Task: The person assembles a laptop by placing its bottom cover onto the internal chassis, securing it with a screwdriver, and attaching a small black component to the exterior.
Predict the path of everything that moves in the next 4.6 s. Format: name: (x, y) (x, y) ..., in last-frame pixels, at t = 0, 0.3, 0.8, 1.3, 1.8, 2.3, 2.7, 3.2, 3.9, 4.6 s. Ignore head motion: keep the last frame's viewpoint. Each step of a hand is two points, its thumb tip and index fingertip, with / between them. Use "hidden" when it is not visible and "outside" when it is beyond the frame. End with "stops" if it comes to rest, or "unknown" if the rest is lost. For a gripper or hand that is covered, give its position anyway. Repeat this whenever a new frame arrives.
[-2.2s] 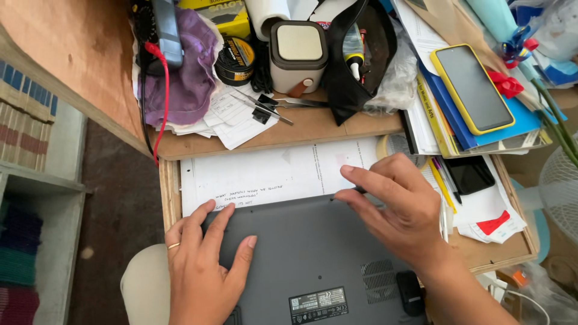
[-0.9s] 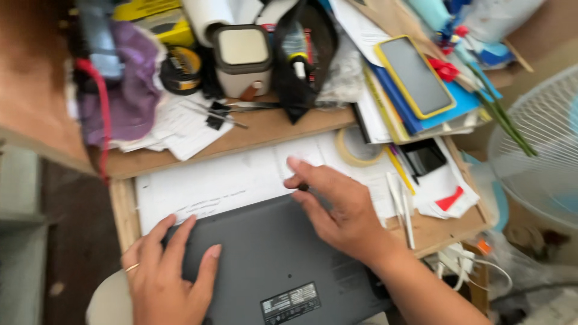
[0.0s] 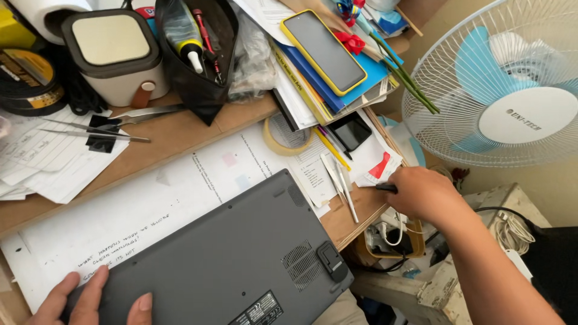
small black screwdriver: (387, 188) (383, 186) (321, 183) (119, 251) (108, 274) (91, 302) (92, 290) (107, 276) (128, 259) (130, 252)
right hand: (394, 197)/(403, 199) (389, 196)/(398, 194) (321, 196)/(318, 191) (130, 255)/(122, 250) (114, 277)/(109, 269) (100, 296)/(72, 303) (81, 304)/(67, 304) (113, 281)/(96, 285) (147, 252)/(157, 240) (144, 250)/(158, 237)

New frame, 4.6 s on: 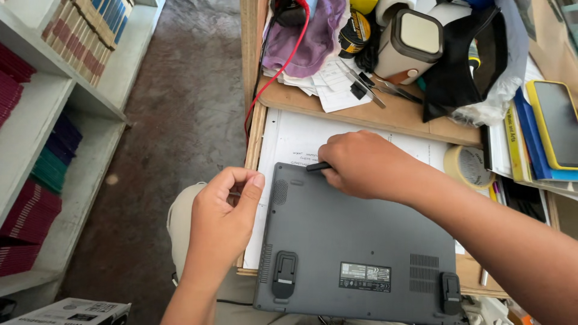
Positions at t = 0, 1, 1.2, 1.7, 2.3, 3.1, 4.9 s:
small black screwdriver: (318, 167) (383, 146) (367, 143) (356, 149) (350, 159) hidden (480, 241)
left hand: (259, 179)/(261, 185) (293, 169)/(312, 162) (310, 169)/(342, 158) (310, 170)/(333, 169) (340, 169)/(348, 171) (329, 168)/(344, 177) unknown
right hand: (328, 172)/(339, 171) (373, 160)/(374, 143) (370, 152)/(385, 108) (359, 156)/(361, 121) (344, 160)/(348, 134) (354, 158)/(349, 133) (460, 289)/(453, 271)

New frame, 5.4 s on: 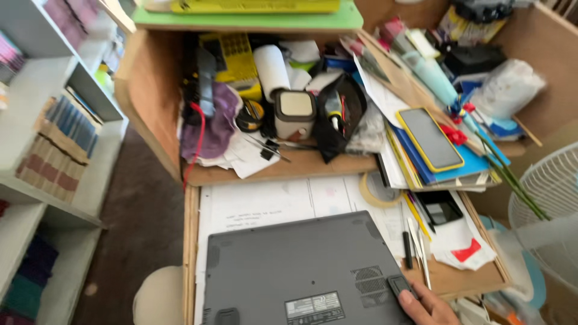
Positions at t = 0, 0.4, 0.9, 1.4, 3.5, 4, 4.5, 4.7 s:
gray ASUS laptop: (303, 278) (318, 250) (306, 186) (250, 208) outside stops
right hand: (403, 291)/(398, 280) (435, 272)/(434, 243) (415, 217)/(416, 143) (331, 214)/(310, 179) (334, 281)/(302, 262) outside outside outside

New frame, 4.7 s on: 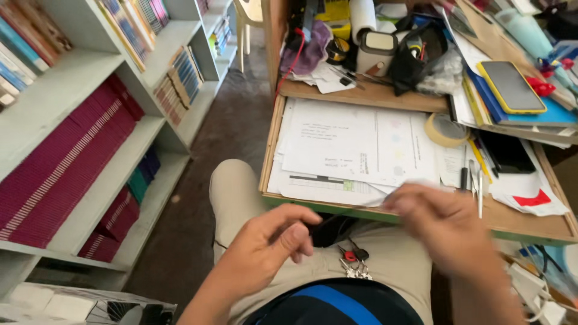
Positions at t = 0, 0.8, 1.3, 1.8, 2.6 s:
thin black cable: (348, 212) (354, 189) (348, 199) (321, 213) (320, 211)
left hand: (303, 225)/(318, 224) (337, 183)/(344, 185) (354, 237)/(356, 243) (329, 217)/(333, 217) (327, 210)/(335, 210)
right hand: (398, 204)/(385, 211) (387, 194)/(381, 169) (382, 198)/(370, 192) (356, 217)/(347, 207) (365, 220)/(358, 216)

